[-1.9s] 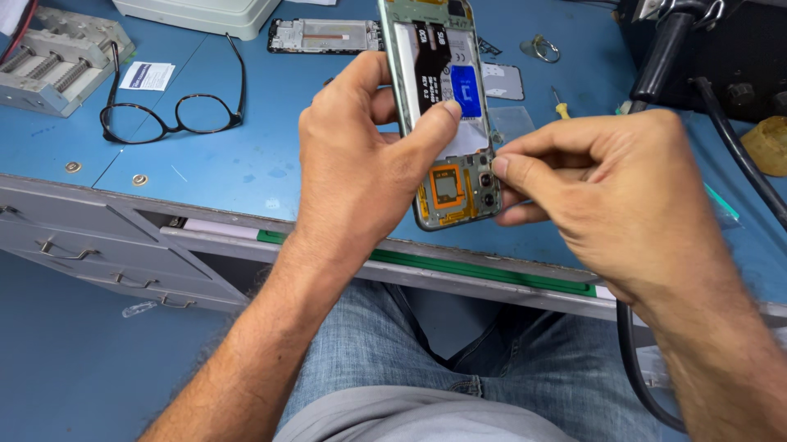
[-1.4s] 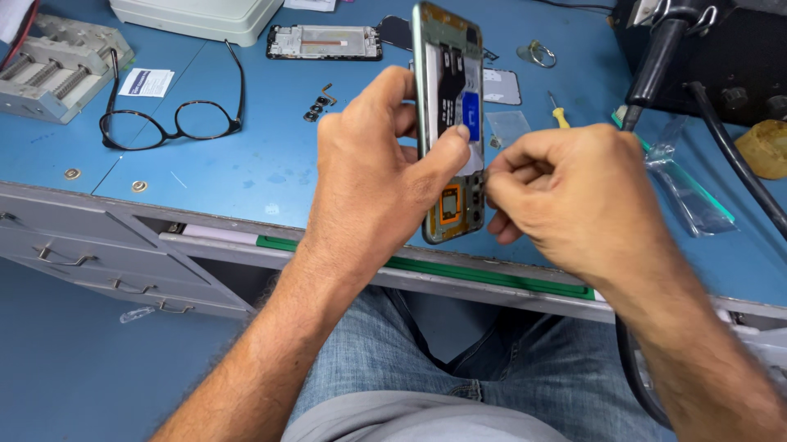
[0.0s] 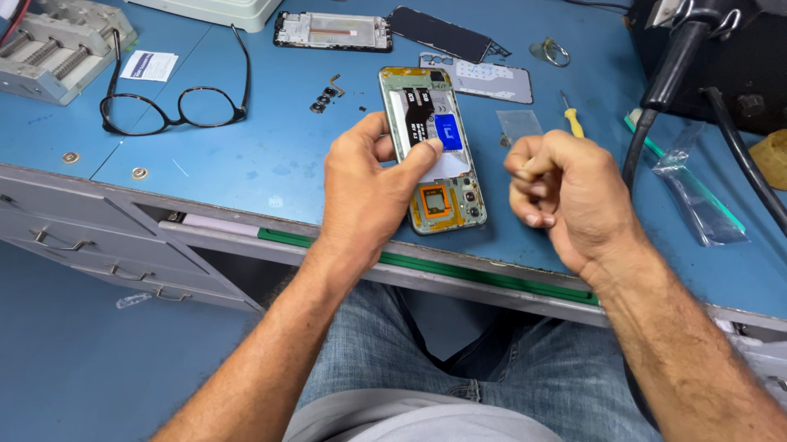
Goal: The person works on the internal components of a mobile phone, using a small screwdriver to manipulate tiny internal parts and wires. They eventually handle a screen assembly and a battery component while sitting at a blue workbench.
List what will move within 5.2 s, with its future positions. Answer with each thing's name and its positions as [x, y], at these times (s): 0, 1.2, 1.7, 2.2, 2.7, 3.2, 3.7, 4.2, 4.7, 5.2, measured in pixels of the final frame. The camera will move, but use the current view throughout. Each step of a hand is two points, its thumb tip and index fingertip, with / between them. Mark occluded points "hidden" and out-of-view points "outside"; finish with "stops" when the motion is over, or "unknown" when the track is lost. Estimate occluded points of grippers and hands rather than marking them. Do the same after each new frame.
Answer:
left hand: [434, 144]/[429, 124] [438, 150]/[438, 134] [437, 155]/[437, 137] [436, 156]/[436, 138] [434, 155]/[436, 142] [435, 149]/[435, 133] [432, 145]/[432, 129] stops
right hand: [534, 160]/[540, 188] [483, 173]/[480, 173] [485, 177]/[480, 179] [483, 180]/[476, 179] [479, 168]/[476, 176] [490, 167]/[486, 177] [492, 154]/[476, 159] [485, 156]/[463, 155] [480, 142]/[458, 159] [483, 152]/[458, 153]

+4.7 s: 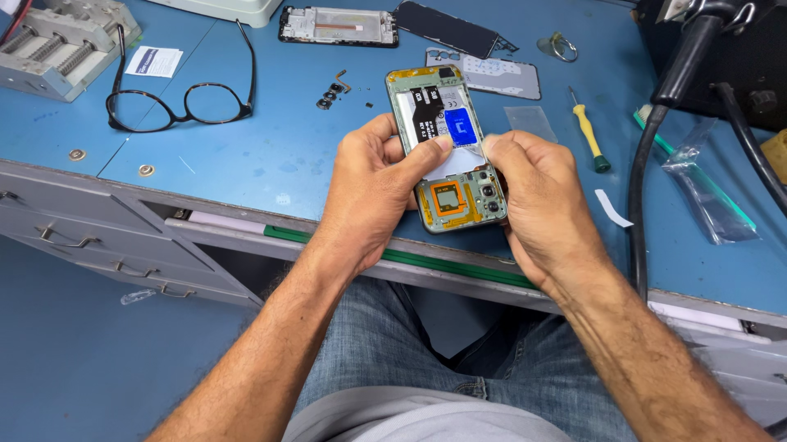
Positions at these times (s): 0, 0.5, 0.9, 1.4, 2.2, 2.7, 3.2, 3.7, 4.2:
opened smartphone with exposed internals: [445, 147] [446, 145] [442, 144] [444, 147] [450, 149] [449, 147] [449, 149] [455, 154] [459, 157]
left hand: [443, 143]/[440, 128] [444, 139]/[442, 124] [443, 137]/[442, 125] [447, 140]/[446, 127] [452, 146]/[448, 130] [452, 149]/[448, 125] [452, 149]/[448, 124] [463, 157]/[460, 131] [465, 160]/[463, 132]
right hand: [491, 139]/[467, 156] [493, 149]/[467, 150] [486, 129]/[462, 148] [486, 140]/[467, 146] [487, 133]/[472, 153] [492, 143]/[472, 134] [506, 158]/[476, 142] [497, 137]/[476, 152] [502, 160]/[479, 138]

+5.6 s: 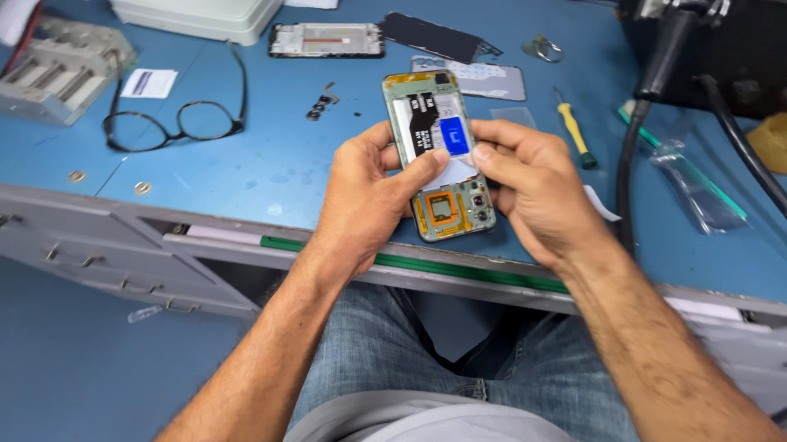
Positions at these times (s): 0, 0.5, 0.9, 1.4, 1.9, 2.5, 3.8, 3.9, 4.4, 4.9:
opened smartphone with exposed internals: [439, 155] [447, 164] [453, 169] [453, 169] [458, 176] [462, 178] [465, 183] [471, 187] [444, 179] [432, 185]
left hand: [437, 155]/[435, 131] [452, 166]/[451, 135] [459, 175]/[457, 142] [460, 170]/[458, 139] [460, 178]/[463, 149] [465, 182]/[468, 152] [468, 188]/[469, 161] [475, 190]/[475, 163] [445, 165]/[440, 161] [441, 189]/[448, 192]
right hand: [482, 144]/[456, 134] [489, 106]/[450, 132] [486, 123]/[469, 132] [485, 132]/[475, 82] [488, 92]/[474, 120] [495, 99]/[474, 89] [495, 101]/[479, 101] [495, 89]/[476, 108] [548, 134]/[540, 105] [569, 174]/[558, 168]

